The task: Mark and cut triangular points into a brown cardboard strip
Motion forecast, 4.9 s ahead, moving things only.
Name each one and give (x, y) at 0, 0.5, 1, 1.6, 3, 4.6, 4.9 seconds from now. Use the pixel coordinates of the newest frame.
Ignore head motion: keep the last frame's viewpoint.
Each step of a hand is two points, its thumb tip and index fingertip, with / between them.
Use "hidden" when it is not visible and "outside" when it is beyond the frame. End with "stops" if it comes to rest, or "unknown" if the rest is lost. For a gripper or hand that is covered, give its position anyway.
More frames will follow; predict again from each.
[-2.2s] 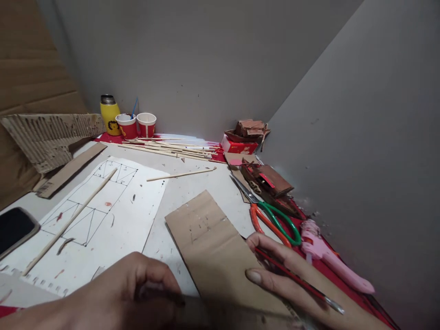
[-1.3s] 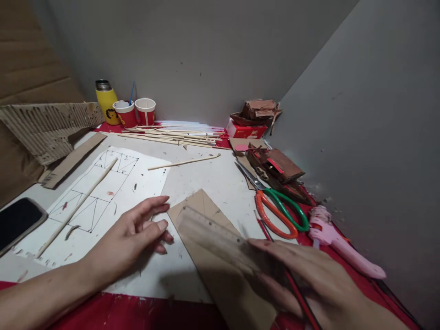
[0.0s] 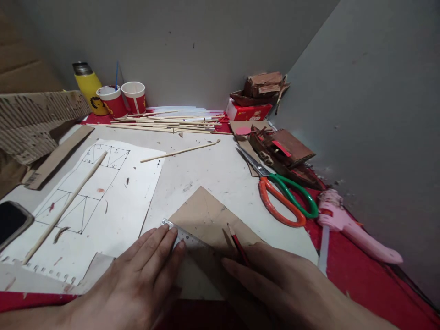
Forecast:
brown cardboard strip with pencilled triangles: (219, 257) (223, 257) (224, 259) (226, 262) (229, 265) (219, 260) (219, 260)
red pencil: (239, 247) (278, 270) (273, 265) (273, 269) (272, 271) (234, 253) (228, 259)
left hand: (165, 282)/(186, 249) (171, 282)/(181, 245) (170, 274)/(191, 247) (176, 279)/(188, 247) (183, 283)/(189, 247) stops
right hand: (240, 281)/(221, 269) (256, 258)/(235, 239) (250, 249)/(234, 227) (249, 250)/(233, 231) (246, 254)/(236, 249) (244, 285)/(220, 259) (247, 290)/(214, 275)

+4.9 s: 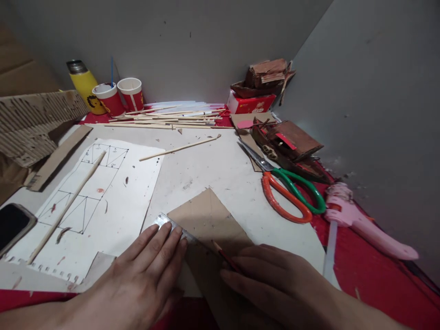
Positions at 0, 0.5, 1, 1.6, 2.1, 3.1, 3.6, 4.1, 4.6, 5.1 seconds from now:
brown cardboard strip with pencilled triangles: (217, 261) (217, 261) (217, 261) (224, 260) (224, 261) (228, 266) (233, 268) (227, 266) (225, 267) (223, 267)
red pencil: (228, 258) (223, 265) (229, 250) (234, 223) (254, 256) (263, 261) (266, 260) (263, 263) stops
left hand: (183, 284)/(188, 246) (184, 286)/(185, 242) (169, 280)/(190, 242) (171, 283)/(191, 244) (175, 284)/(186, 244) (175, 290)/(185, 246) stops
right hand: (248, 290)/(214, 275) (233, 290)/(209, 283) (249, 292)/(221, 273) (238, 252)/(222, 228) (239, 252)/(220, 229) (240, 251)/(219, 227) (239, 252)/(217, 228) stops

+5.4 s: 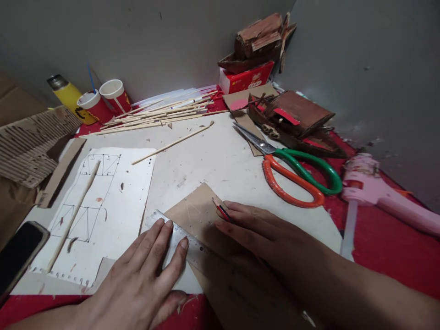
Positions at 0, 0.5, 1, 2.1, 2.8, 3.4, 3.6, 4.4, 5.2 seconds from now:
brown cardboard strip with pencilled triangles: (223, 261) (224, 263) (216, 278) (216, 278) (216, 278) (216, 278) (216, 278) (228, 268) (220, 279)
clear plastic ruler: (202, 257) (201, 256) (205, 258) (209, 259) (210, 262) (210, 261) (210, 261) (208, 264) (206, 272)
red pencil: (260, 259) (261, 260) (298, 290) (203, 202) (208, 200) (230, 208) (240, 216) (302, 260) (300, 306)
left hand: (179, 286)/(185, 244) (181, 287)/(186, 245) (177, 282)/(186, 243) (193, 288)/(187, 242) (194, 288)/(187, 242) (194, 288)/(187, 243) (194, 288)/(188, 243) (193, 286)/(185, 247) (188, 284)/(187, 248)
right hand: (236, 251)/(214, 226) (235, 251)/(211, 224) (213, 266)/(188, 253) (170, 213)/(171, 220) (174, 214)/(179, 223) (195, 223)/(200, 241) (198, 228)/(207, 247) (246, 226)/(232, 213) (235, 260)/(211, 244)

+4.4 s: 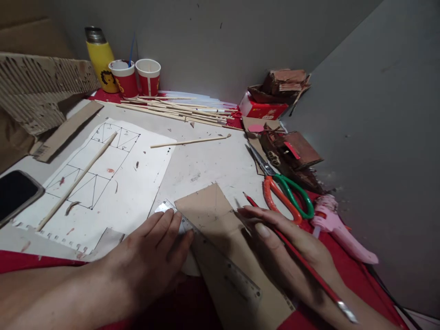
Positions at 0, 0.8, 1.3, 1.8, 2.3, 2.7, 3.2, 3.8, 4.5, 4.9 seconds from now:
brown cardboard strip with pencilled triangles: (227, 257) (219, 264) stops
red pencil: (297, 255) (311, 279) (272, 256) (271, 257) (275, 260) (275, 261) (271, 252) (269, 252) (273, 259) (274, 257)
right hand: (253, 223)/(241, 212) (252, 246)/(229, 231) (223, 236)/(210, 236) (222, 236)/(210, 236) (223, 238)/(210, 237) (224, 239)/(211, 240) (224, 234)/(211, 229) (222, 232)/(209, 229) (223, 238)/(210, 237) (225, 238)/(212, 237)

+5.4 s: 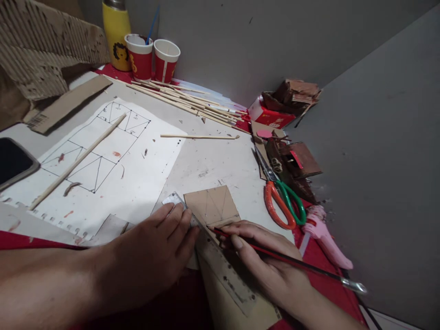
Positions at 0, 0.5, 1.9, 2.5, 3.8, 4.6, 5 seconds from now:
brown cardboard strip with pencilled triangles: (229, 258) (229, 258) hidden outside hidden (207, 118) (194, 126)
clear plastic ruler: (209, 252) (206, 253) outside (290, 276) stops
red pencil: (285, 258) (280, 325) hidden hidden hidden (246, 232) (246, 230)
right hand: (231, 235)/(219, 234) (231, 275)/(222, 251) outside (331, 258)/(288, 210) (317, 266)/(280, 243) (220, 218)/(216, 184) (221, 214)/(221, 181)

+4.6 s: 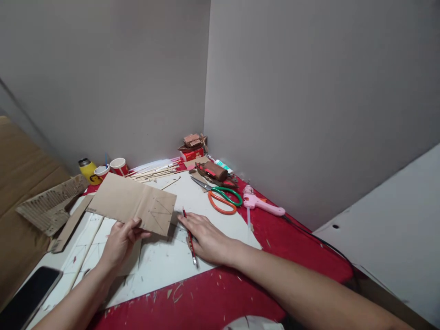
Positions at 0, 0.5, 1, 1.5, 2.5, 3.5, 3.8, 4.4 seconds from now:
brown cardboard strip with pencilled triangles: (132, 204) (135, 205) (133, 206) (135, 206) (151, 213) (164, 182) (171, 175) (114, 160)
red pencil: (189, 237) (190, 235) (152, 245) (152, 245) (152, 245) (152, 245) hidden hidden
scissors with orange and green handles: (217, 194) (217, 194) (217, 194) (215, 197) (207, 206) (245, 202) (226, 214) (195, 235)
left hand: (144, 220)/(132, 242) (147, 222)/(133, 238) (147, 220)/(141, 225) (145, 218)/(140, 223) (152, 237)/(158, 226) (197, 229)/(193, 220) (185, 214)/(182, 223) (141, 198)/(142, 190)
right hand: (190, 239)/(177, 220) (192, 237)/(182, 215) (209, 208)/(204, 193) unknown

